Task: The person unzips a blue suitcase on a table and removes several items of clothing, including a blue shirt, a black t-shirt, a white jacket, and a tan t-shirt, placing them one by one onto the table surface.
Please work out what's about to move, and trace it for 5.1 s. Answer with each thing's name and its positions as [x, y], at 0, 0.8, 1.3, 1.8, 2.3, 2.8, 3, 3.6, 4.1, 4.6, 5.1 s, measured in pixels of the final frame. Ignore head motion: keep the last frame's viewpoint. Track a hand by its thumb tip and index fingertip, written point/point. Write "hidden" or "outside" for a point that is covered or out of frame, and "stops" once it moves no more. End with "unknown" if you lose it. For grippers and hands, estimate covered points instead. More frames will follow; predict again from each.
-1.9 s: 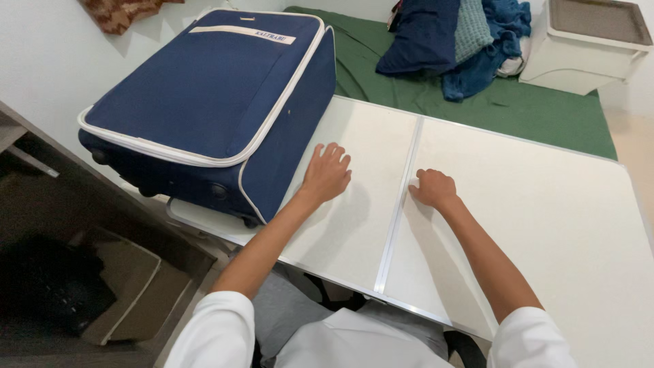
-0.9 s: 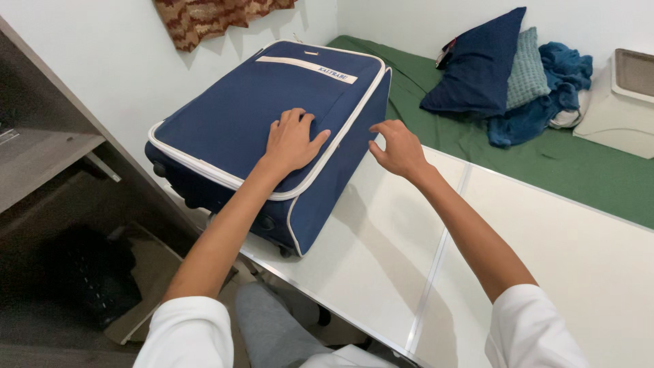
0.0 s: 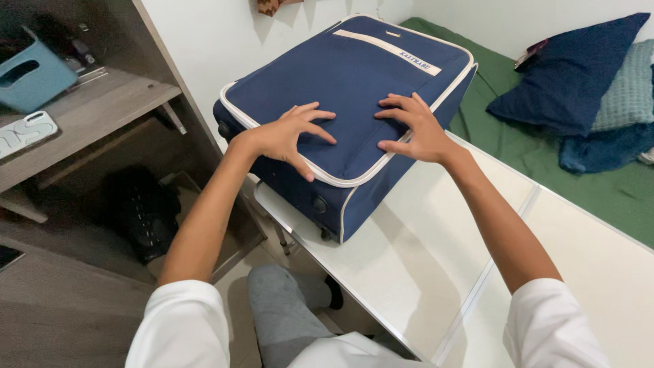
blue suitcase with white trim: [345, 112] [346, 111] [345, 112] [333, 115] [333, 115] [333, 115] [333, 115] [329, 112] [328, 115] [329, 115] [328, 108]
left hand: [306, 183]/[331, 147] [308, 171]/[313, 156] [325, 147]/[327, 120] [343, 104]/[338, 75] [363, 57]/[353, 43] [370, 46]/[357, 35] [371, 48]/[360, 36] [368, 51]/[359, 37] [368, 51]/[357, 38] [370, 46]/[364, 23] [371, 35]/[367, 27]
right hand: [381, 147]/[378, 118] [380, 161]/[379, 120] [389, 165]/[377, 120] [398, 92]/[398, 78] [390, 54]/[389, 44] [385, 33]/[384, 28] [378, 28]/[377, 17] [381, 29]/[367, 24] [380, 32]/[375, 33] [378, 34]/[375, 35] [391, 35]/[390, 35]

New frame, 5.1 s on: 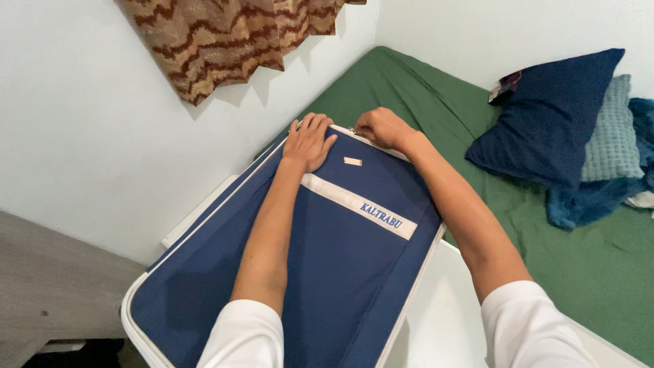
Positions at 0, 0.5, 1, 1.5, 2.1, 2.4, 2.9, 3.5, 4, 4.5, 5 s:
blue suitcase with white trim: [286, 261] [298, 263] [294, 267] [300, 268] [297, 274] [299, 281] [301, 279] [296, 303] [305, 322] [316, 348] outside
left hand: [335, 137]/[329, 123] [340, 135]/[335, 121] [352, 137]/[361, 130] [386, 149]/[385, 140] [385, 146]/[381, 142] [390, 153]/[386, 144] [431, 175]/[422, 158] [430, 170]/[418, 165] [439, 179]/[425, 150] [434, 277]/[413, 232] [411, 328]/[391, 279]
right hand: [361, 133]/[359, 131] [409, 145]/[402, 141] [408, 145]/[404, 141] [408, 143]/[402, 139] [428, 153]/[425, 149] [449, 169]/[446, 164] [448, 167]/[445, 162] [480, 220]/[477, 212] [450, 289]/[444, 280] [446, 307]/[443, 299] [429, 358]/[424, 348]

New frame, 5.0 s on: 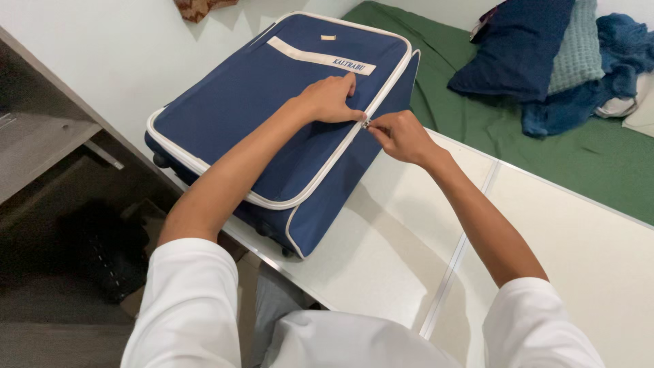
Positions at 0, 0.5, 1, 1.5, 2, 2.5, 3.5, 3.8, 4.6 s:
blue suitcase with white trim: [286, 123] [287, 127] [286, 131] [283, 133] [289, 136] [283, 143] stops
left hand: [362, 121]/[348, 93] [356, 136]/[361, 131] [347, 147]/[353, 139] [340, 159]/[343, 154] [319, 197]/[327, 162] [312, 197]/[309, 182] [311, 202]/[298, 211] [309, 204]/[297, 211] [251, 213]/[237, 223]
right hand: [373, 131]/[371, 129] [364, 143]/[366, 146] [359, 152]/[356, 151] [349, 164]/[349, 166] [349, 166]/[348, 166] [323, 198]/[323, 197] [324, 181]/[309, 172] [322, 181]/[288, 166] [315, 177]/[304, 164]

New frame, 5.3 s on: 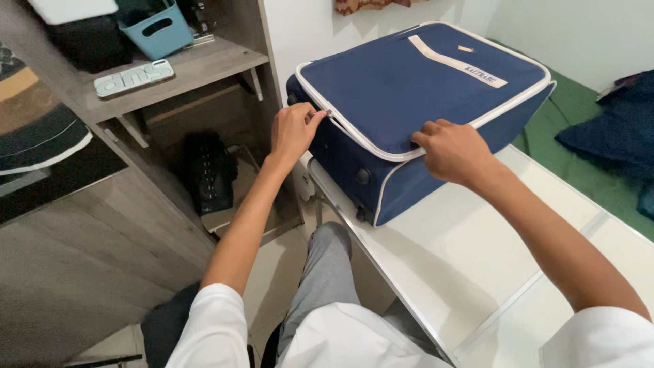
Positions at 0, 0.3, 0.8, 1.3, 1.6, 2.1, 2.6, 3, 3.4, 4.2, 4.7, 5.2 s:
blue suitcase with white trim: [417, 112] [413, 110] [415, 100] [413, 95] [413, 94] [412, 94] [413, 95] [412, 95] [413, 96] [412, 101] [409, 101] [415, 107]
left hand: [324, 113]/[313, 117] [318, 111]/[314, 107] [316, 101]/[312, 98] [300, 80]/[295, 78] [299, 79]/[295, 78] [297, 81]/[292, 82] [293, 72]/[286, 75] [289, 63]/[282, 65] [295, 60]/[287, 60] [317, 80]/[318, 75] [390, 130]/[383, 121] [421, 171]/[427, 143]
right hand: [434, 153]/[417, 138] [350, 128]/[363, 115] [332, 113]/[337, 109] [337, 110]/[343, 110] [323, 91]/[338, 89] [312, 89]/[318, 84] [315, 93]/[318, 86] [315, 93]/[320, 86] [318, 93]/[327, 91] [350, 97]/[359, 95] [395, 122]/[400, 117] [447, 136]/[444, 125]

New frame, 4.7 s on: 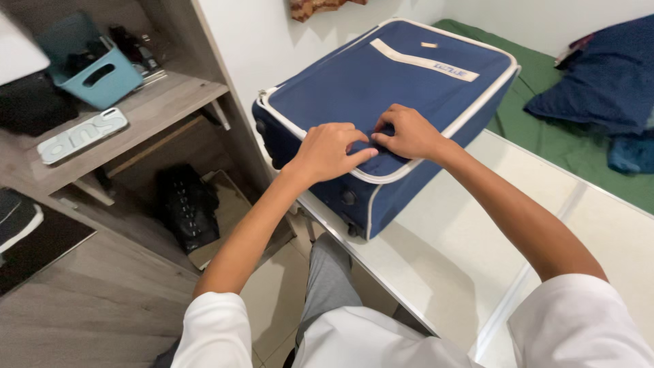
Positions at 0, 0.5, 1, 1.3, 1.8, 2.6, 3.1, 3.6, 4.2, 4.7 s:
blue suitcase with white trim: [386, 118] [396, 125] [412, 133] [415, 135] [421, 143] [411, 133] [403, 122] [384, 114] [379, 116] [388, 127]
left hand: [373, 154]/[364, 144] [412, 191]/[413, 162] [420, 189]/[415, 166] [418, 188]/[409, 167] [397, 171]/[394, 149] [297, 76]/[290, 67] [276, 47]/[266, 46] [276, 90]/[256, 47] [272, 82]/[243, 45] [264, 86]/[249, 81]
right hand: [376, 139]/[380, 132] [431, 148]/[426, 136] [452, 158]/[447, 141] [455, 152]/[447, 142] [461, 129]/[459, 122] [404, 55]/[413, 47] [340, 56]/[341, 11] [313, 59]/[305, 9] [298, 91]/[281, 56] [292, 90]/[284, 79]

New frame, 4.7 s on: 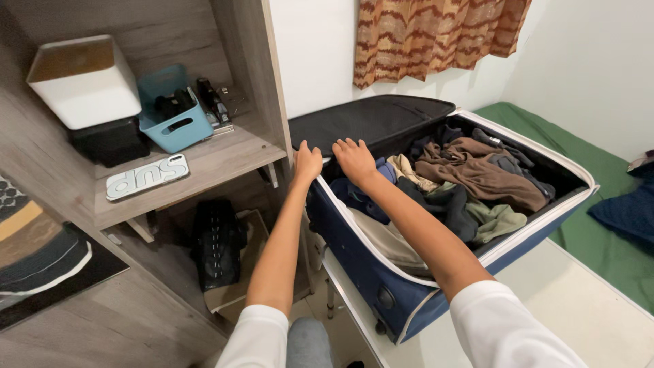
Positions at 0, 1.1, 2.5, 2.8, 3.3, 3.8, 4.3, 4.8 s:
blue shirt: [368, 186] [368, 186] [368, 186] [372, 193] [375, 193] [389, 198] [402, 181] [435, 174]
left hand: [316, 148]/[302, 140] [335, 144]/[326, 151] [382, 233]/[376, 201] [383, 227]/[374, 204] [383, 219]/[374, 210] [410, 185]/[403, 180] [382, 157]/[388, 162] [404, 218]/[382, 158]
right hand: [342, 157]/[337, 145] [343, 200]/[347, 165] [460, 243]/[457, 242] [458, 244]/[455, 242] [406, 228]/[402, 206] [394, 230]/[412, 202] [413, 196]/[420, 189] [476, 172]/[469, 162]

